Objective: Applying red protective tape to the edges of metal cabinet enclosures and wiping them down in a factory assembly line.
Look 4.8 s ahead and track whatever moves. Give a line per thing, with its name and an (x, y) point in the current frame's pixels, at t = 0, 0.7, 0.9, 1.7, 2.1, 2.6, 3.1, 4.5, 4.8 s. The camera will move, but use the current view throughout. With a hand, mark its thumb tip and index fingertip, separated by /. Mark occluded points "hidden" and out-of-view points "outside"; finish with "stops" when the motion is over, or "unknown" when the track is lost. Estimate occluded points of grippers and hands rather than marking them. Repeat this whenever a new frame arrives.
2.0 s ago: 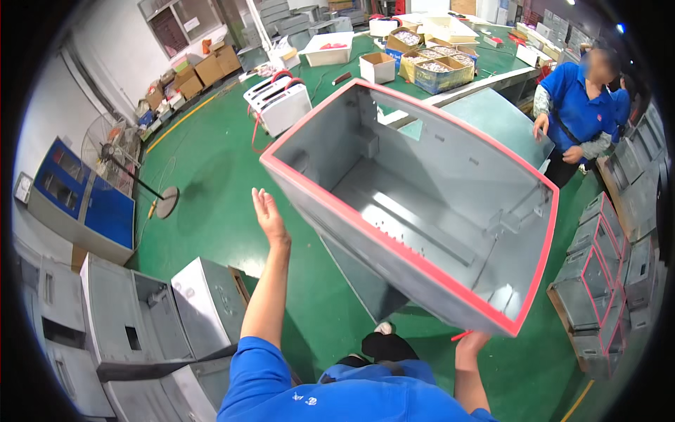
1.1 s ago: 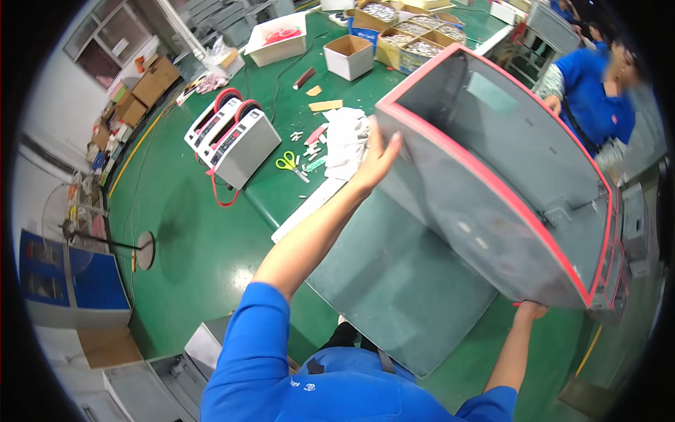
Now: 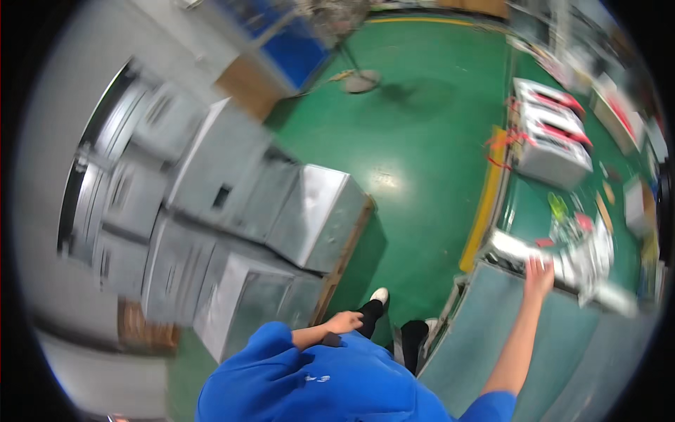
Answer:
grey metal cabinet with perforated base: (251, 303) (251, 303) (251, 303) (259, 307) (261, 308) (256, 311) (251, 309) (491, 403) (492, 398)
left hand: (360, 322)/(362, 312) (283, 333)/(285, 330) (237, 350)/(238, 350) unknown
right hand: (546, 261)/(541, 257) (385, 302)/(389, 301) (328, 266)/(332, 268) (240, 237)/(251, 244) (245, 234)/(250, 241) (242, 238)/(251, 250) (247, 255)/(255, 263) outside outside

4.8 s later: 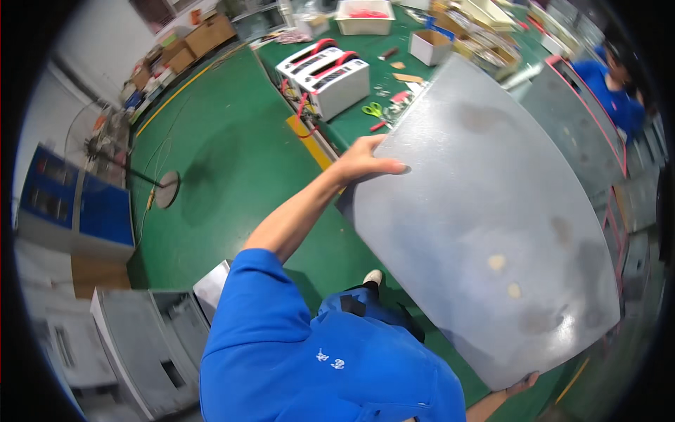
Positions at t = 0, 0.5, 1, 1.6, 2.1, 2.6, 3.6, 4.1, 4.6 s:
grey metal cabinet with perforated base: (485, 222) (461, 258) (476, 232) (497, 213) stops
white wiping cloth: (413, 95) (413, 95) (413, 95) (413, 95) (450, 77) (497, 57) (559, 333) (433, 150) (415, 98)
left hand: (398, 170)/(399, 149) (316, 176)/(334, 175) (342, 176)/(354, 176) (413, 118)/(414, 103) (442, 82)/(448, 70) (466, 68)/(473, 40) (452, 128)/(472, 122) (434, 100)/(452, 94) (386, 63)/(392, 63)
right hand: (538, 370)/(537, 353) (501, 400)/(503, 384) (501, 370)/(505, 358) (483, 368)/(481, 366) (589, 222)/(597, 222) (479, 57)/(493, 44) (564, 340)/(575, 338) (416, 153)/(447, 131) (417, 62)/(432, 50)

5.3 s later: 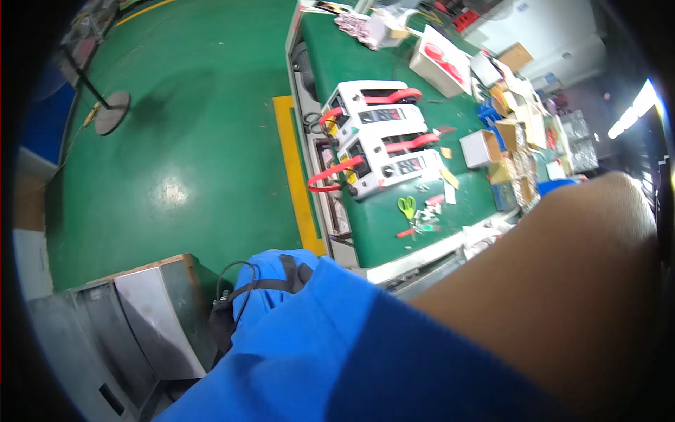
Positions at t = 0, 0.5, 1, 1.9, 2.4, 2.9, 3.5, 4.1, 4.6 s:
white wiping cloth: (459, 240) (450, 219) (450, 219) (450, 219) (450, 219) (450, 219) (450, 219) (450, 219) hidden
strip of red tape: (329, 116) (329, 116) (329, 116) (329, 116) (275, 171) (332, 263) (427, 377) (458, 410) outside
left hand: (430, 308)/(431, 305) (340, 246)/(352, 242) (251, 255)/(255, 254) (307, 135)/(304, 121) (259, 157)/(258, 157) (297, 256)/(301, 253) (366, 264)/(370, 263) (451, 357)/(456, 353) (472, 338)/(474, 334)
right hand: (502, 234)/(503, 227) (509, 212)/(517, 214) (364, 197)/(367, 185) (338, 291)/(339, 286) (319, 322)/(316, 320) (311, 265)/(317, 261) outside outside outside

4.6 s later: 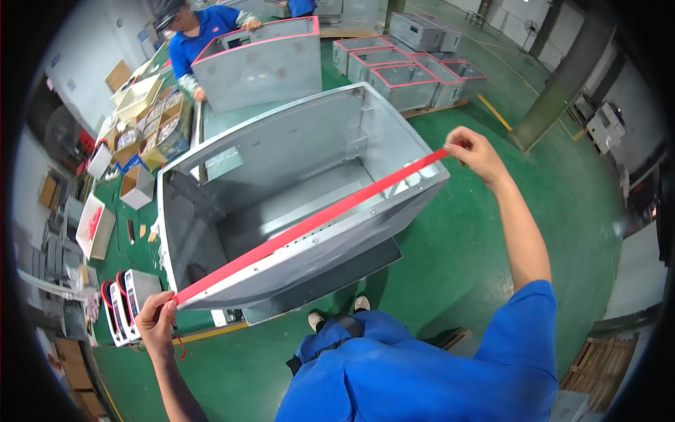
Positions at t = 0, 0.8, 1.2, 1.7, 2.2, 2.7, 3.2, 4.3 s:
strip of red tape: (311, 224) (331, 226) (335, 229) (337, 228) (338, 229) (339, 228) (339, 229) (333, 232)
left hand: (173, 303)/(172, 299) (156, 300)/(153, 305) stops
right hand: (447, 147)/(449, 147) (441, 166)/(444, 167) (441, 171)/(444, 173) stops

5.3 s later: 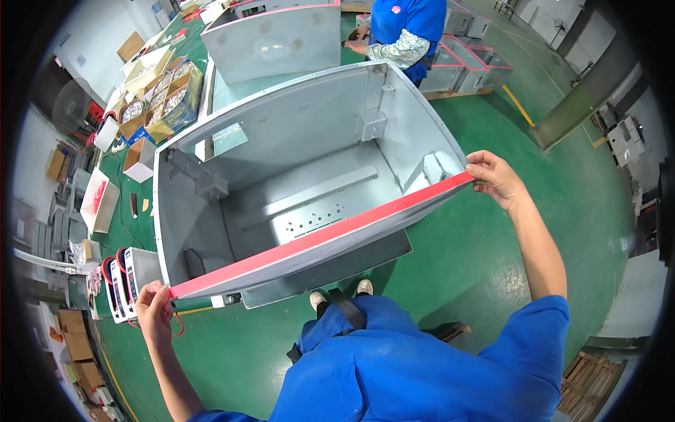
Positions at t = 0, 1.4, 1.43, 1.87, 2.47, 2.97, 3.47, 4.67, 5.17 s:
strip of red tape: (322, 236) (305, 243) (304, 242) (293, 247) (275, 254) (261, 258) (248, 265) (256, 262) (327, 253)
left hand: (162, 288)/(159, 289) (171, 288)/(166, 292) (171, 288)/(166, 292) (174, 286)/(167, 292) (178, 287)/(172, 293) (180, 285)/(173, 291) (179, 285)/(175, 291) (178, 304)/(170, 287) (173, 279)/(181, 252)
right hand: (468, 167)/(469, 160) (380, 235)/(378, 201) (376, 236)/(373, 201) (360, 244)/(348, 210) (358, 243)/(346, 210) (275, 275)/(251, 251) unknown

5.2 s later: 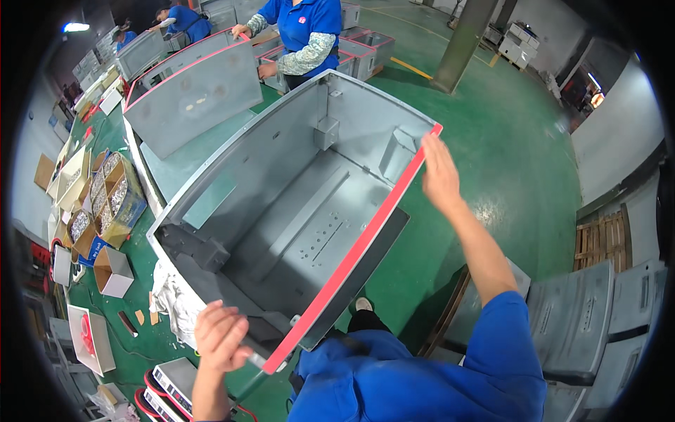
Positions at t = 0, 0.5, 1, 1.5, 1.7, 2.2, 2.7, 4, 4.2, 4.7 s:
grey metal cabinet with perforated base: (295, 216) (317, 205) (345, 191) (340, 201) (343, 214) (367, 230) (366, 228) (397, 231) stops
strip of red tape: (361, 247) (410, 206) (440, 185) (427, 182) (425, 188) (457, 211) (455, 206) (450, 210) stops
left hand: (257, 352)/(245, 320) (366, 314)/(349, 293) (309, 318)/(296, 249) (318, 324)/(316, 292) (339, 349)/(338, 316) (371, 329)/(380, 324) (421, 319)/(428, 313) (451, 315)/(460, 302) stops
right hand: (431, 161)/(426, 141) (414, 104)/(413, 83) (432, 309)/(428, 296) (358, 308)/(347, 304) (366, 312)/(356, 307) (474, 285)/(473, 279) (455, 290)/(455, 291) (455, 251)/(445, 247) stops

